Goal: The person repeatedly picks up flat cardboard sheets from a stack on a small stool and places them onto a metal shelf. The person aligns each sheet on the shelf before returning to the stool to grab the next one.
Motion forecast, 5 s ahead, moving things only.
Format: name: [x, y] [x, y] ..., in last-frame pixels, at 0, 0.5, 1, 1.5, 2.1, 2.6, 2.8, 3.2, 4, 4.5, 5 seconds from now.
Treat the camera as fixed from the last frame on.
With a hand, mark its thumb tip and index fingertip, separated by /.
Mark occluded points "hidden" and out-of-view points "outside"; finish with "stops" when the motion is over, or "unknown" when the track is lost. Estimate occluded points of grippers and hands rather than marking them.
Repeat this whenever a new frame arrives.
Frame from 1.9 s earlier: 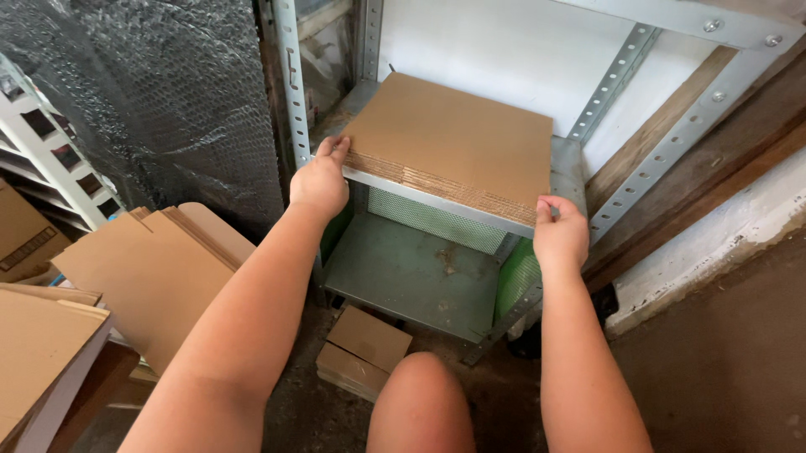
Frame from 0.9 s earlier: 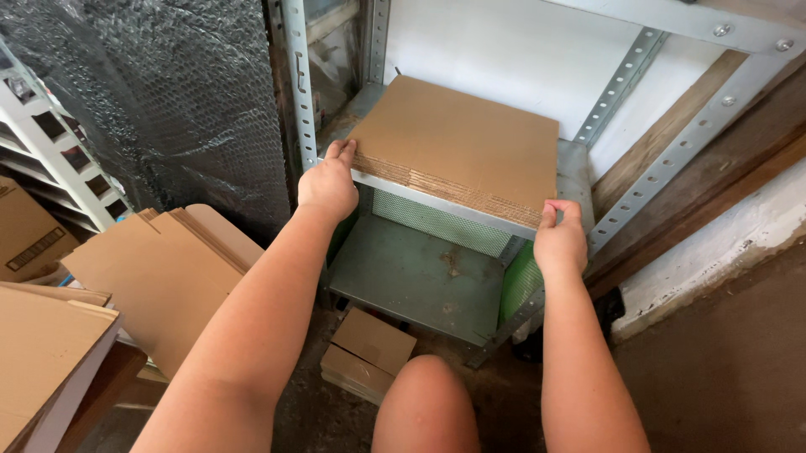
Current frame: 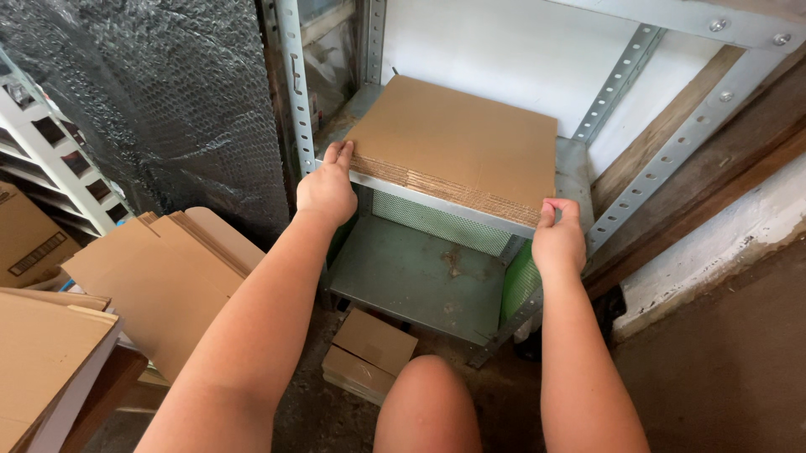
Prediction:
flat brown cardboard sheet: [40, 355] [40, 355] [40, 355] [40, 355] outside outside outside outside outside outside outside
left hand: [342, 192]/[348, 148] [365, 239]/[357, 196] outside/[22, 440] outside outside outside outside outside outside outside outside
right hand: [548, 206]/[547, 204] [541, 201]/[540, 189] [335, 224]/[336, 220] [165, 271]/[164, 267] [73, 330]/[90, 305] [92, 326]/[94, 303] [93, 328]/[93, 303] [88, 336]/[86, 305] [84, 333]/[69, 321] [40, 355]/[67, 323] [44, 355]/[68, 321]

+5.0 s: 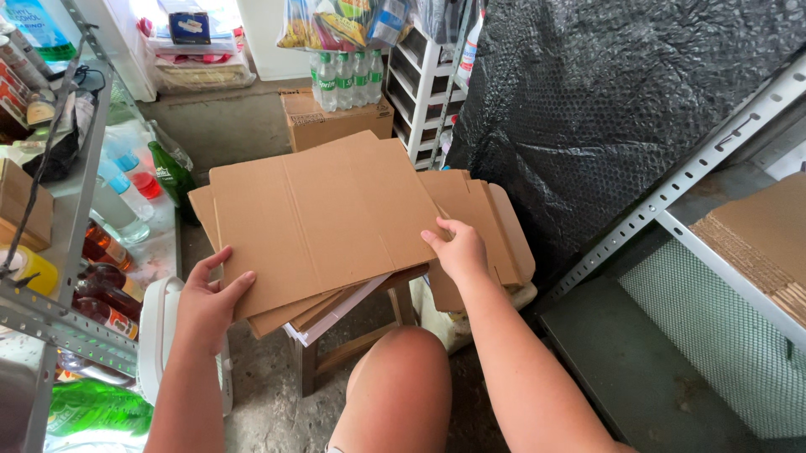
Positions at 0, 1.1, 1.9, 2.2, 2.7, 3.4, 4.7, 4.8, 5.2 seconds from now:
flat brown cardboard sheet: [325, 224] [326, 224] [325, 224] [325, 224] [325, 224] [337, 224] [715, 327] [768, 339] outside
left hand: [248, 278]/[226, 253] [249, 276]/[225, 251] [249, 276]/[226, 251] [249, 276]/[225, 250] [251, 276]/[226, 251] [246, 271]/[221, 252] [533, 315]/[532, 283] [568, 325]/[566, 279] [693, 311]/[671, 254]
right hand: [425, 233]/[439, 220] [425, 233]/[439, 220] [424, 232]/[439, 221] [425, 233]/[439, 220] [425, 233]/[439, 220] [450, 241]/[463, 221] outside outside outside

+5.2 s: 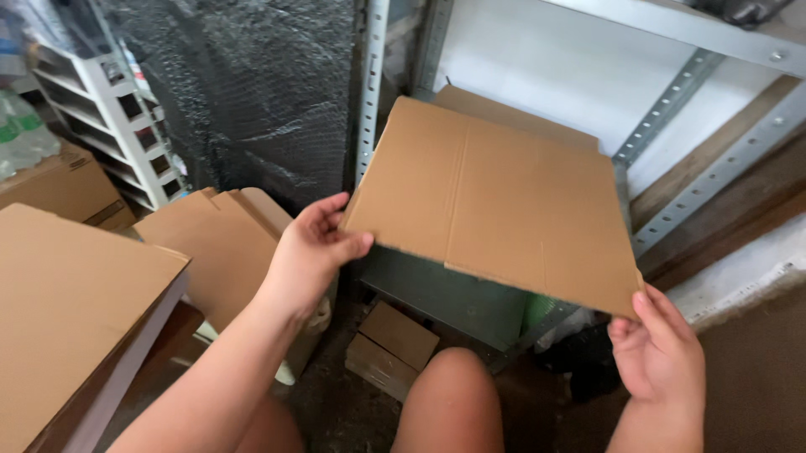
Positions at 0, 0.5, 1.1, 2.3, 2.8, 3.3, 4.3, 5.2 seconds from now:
flat brown cardboard sheet: [494, 201] [505, 152] [505, 136] [503, 146] stops
left hand: [369, 240]/[348, 198] [403, 153]/[384, 141] [415, 133]/[410, 124] [410, 151]/[414, 146] [407, 175]/[418, 147] [412, 182]/[420, 148] [405, 181]/[420, 148] [368, 243]/[366, 220]
right hand: [634, 297]/[638, 283] [619, 229]/[623, 226] [596, 202]/[600, 201] [591, 209]/[595, 198] [579, 210]/[575, 205] [562, 222]/[576, 206] [561, 230]/[576, 208] [516, 212]/[514, 206]

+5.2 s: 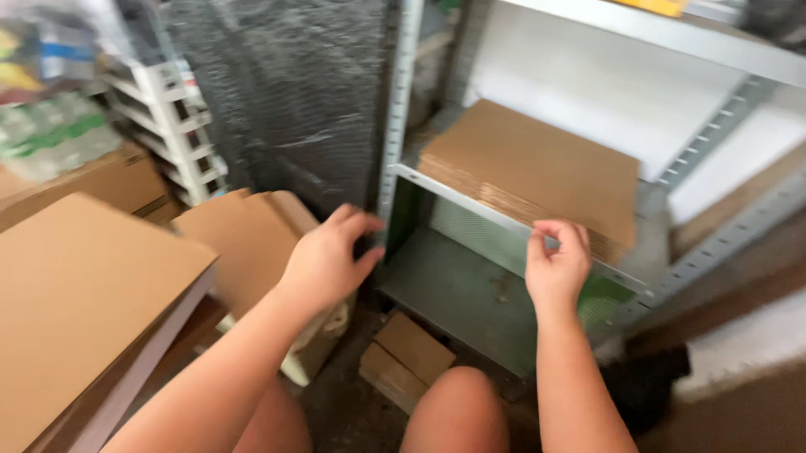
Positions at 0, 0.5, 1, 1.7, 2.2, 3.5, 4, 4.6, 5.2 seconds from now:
flat brown cardboard sheet: [78, 296] [78, 296] [78, 296] [69, 321] [76, 314] stops
left hand: [378, 256]/[377, 232] outside outside outside outside outside outside outside outside
right hand: [539, 234]/[536, 228] [355, 242]/[350, 240] [233, 266]/[235, 249] [195, 273]/[200, 249] [202, 276]/[196, 251] [186, 278]/[192, 254] [186, 279]/[190, 255] [184, 279]/[189, 255] [199, 271]/[223, 243]

